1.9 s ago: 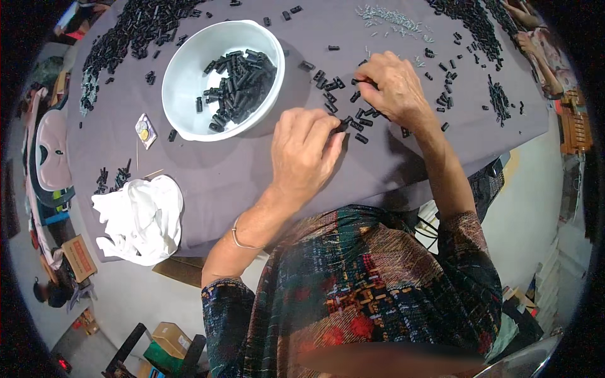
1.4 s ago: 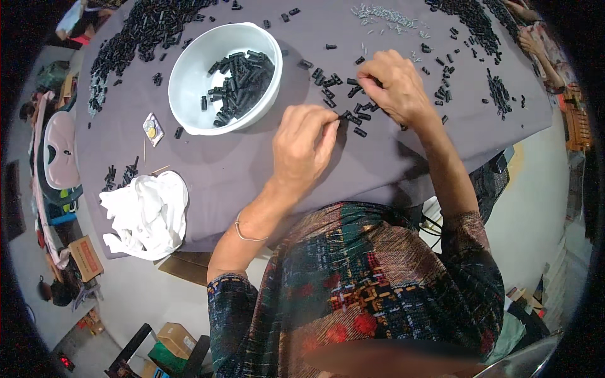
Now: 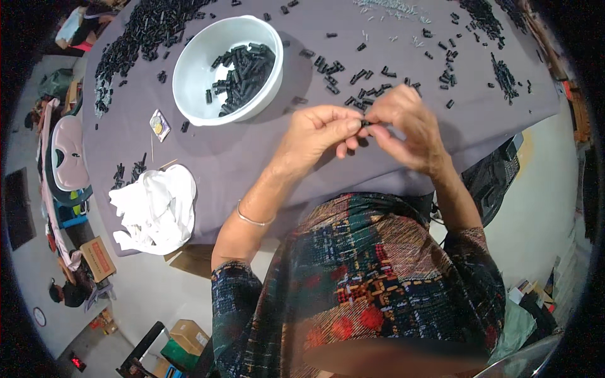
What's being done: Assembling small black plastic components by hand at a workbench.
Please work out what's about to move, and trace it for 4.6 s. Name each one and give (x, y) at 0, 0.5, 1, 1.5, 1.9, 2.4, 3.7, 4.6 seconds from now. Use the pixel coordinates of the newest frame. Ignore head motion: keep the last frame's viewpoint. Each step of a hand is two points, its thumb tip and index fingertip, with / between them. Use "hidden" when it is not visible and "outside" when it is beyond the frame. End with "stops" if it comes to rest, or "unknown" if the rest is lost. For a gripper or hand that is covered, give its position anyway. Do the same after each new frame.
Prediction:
black plastic tube housing: (362, 123) (363, 135) (369, 141) (366, 142) (366, 142) (360, 122) (362, 129) (354, 118)
tiny metal spring: hidden hidden (394, 40) (396, 42) (399, 38) (376, 108) hidden hidden
black plastic plunger pin: hidden hidden hidden hidden hidden hidden (386, 90) (370, 78)
left hand: (355, 122)/(362, 122) (361, 136)/(365, 136) (364, 142)/(366, 141) (359, 143)/(362, 142) (360, 142)/(363, 141) (354, 124)/(359, 122) (350, 125)/(364, 128) (340, 116)/(355, 115)
right hand: (374, 131)/(372, 119) (393, 100)/(393, 93) (380, 86)/(378, 79) (404, 41)/(402, 38) (409, 41)/(410, 39) (391, 109)/(390, 101) (394, 79)/(392, 74) (386, 94)/(380, 81)

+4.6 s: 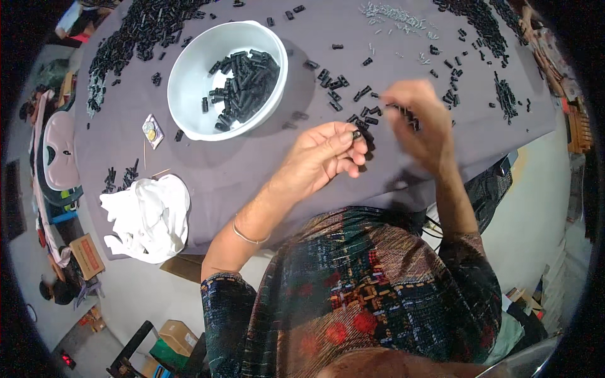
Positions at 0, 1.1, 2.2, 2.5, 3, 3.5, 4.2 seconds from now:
black plastic tube housing: (356, 135) (359, 131) (360, 133) (358, 133) (350, 123) (364, 129) (368, 126)
black plastic plunger pin: (376, 95) (384, 121) (368, 132) (365, 133) (354, 121) hidden hidden
left hand: (343, 133)/(358, 132) (346, 130)/(359, 129) (352, 133)/(360, 132) (351, 134)/(357, 134) (344, 124)/(351, 125) (350, 126)/(364, 127) (362, 129)/(366, 128)
right hand: (390, 112)/(387, 100) (383, 129)/(381, 119) (380, 132)/(378, 126) (377, 133)/(376, 128) (362, 127)/(361, 118) (363, 138)/(371, 116) (364, 144)/(374, 114)

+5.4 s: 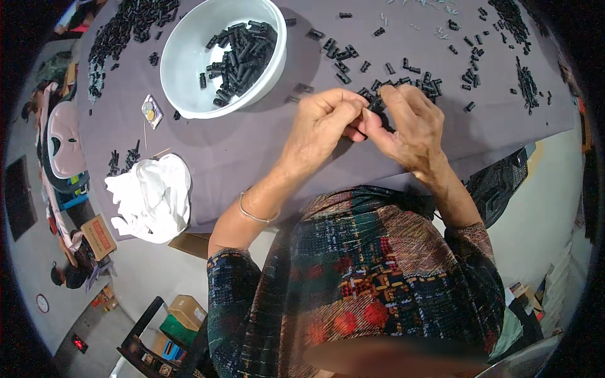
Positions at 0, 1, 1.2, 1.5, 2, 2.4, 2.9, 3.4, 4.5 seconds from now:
black plastic tube housing: hidden hidden hidden hidden (350, 108) (350, 108) (355, 100) (342, 92) (360, 106)
small black plastic insert: hidden hidden hidden hidden hidden hidden hidden (355, 74) (369, 109)
left hand: (356, 100)/(367, 110) (357, 100)/(367, 115) (364, 108)/(369, 118) (369, 113)/(370, 118) (238, 37)/(223, 29) (328, 127)/(331, 118) (346, 114)/(348, 104) (337, 105)/(336, 93) (349, 99)/(359, 107)
right hand: (370, 113)/(381, 94) (371, 113)/(378, 101) (367, 118)/(372, 99) (391, 109)/(398, 83) (415, 97)/(417, 87) (395, 99)/(394, 90) (360, 84)/(362, 74) (366, 84)/(361, 72) (377, 114)/(374, 103)

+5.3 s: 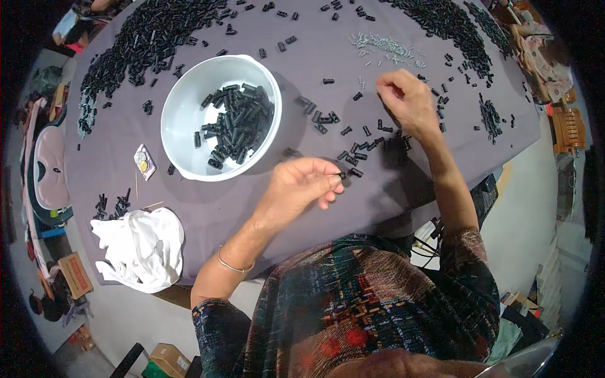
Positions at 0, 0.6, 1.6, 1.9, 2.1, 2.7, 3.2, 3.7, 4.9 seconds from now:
black plastic tube housing: (340, 176) (337, 168) (345, 169) (344, 174) (336, 166) (333, 161) (338, 164) (338, 163) (325, 160)
tiny metal spring: (378, 91) (364, 113) (353, 170) hidden hidden hidden hidden hidden hidden
black plastic plunger pin: hidden hidden hidden (366, 133) (357, 130) (357, 140) (351, 156) (347, 160) (334, 156)
left hand: (333, 177)/(338, 176) (333, 170)/(336, 166) (341, 173)/(342, 167) (333, 175)/(343, 170) (326, 169)/(338, 163) (323, 162)/(332, 160) (329, 165)/(337, 161) (331, 166)/(335, 161) (325, 165)/(329, 161)
right hand: (378, 89)/(378, 86) (372, 110)/(373, 107) (367, 170)/(361, 167) (382, 136)/(380, 130) (365, 126)/(363, 120) (363, 142)/(360, 136) (364, 161)/(361, 153) (360, 161)/(360, 158) (345, 158)/(346, 154)

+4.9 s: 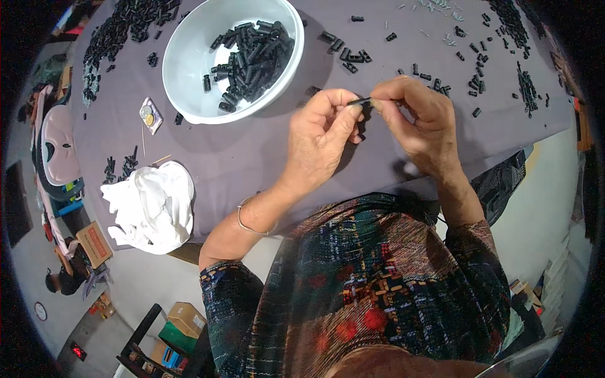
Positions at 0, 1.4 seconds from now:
right hand: (379, 102)/(380, 97) (364, 122)/(369, 100)

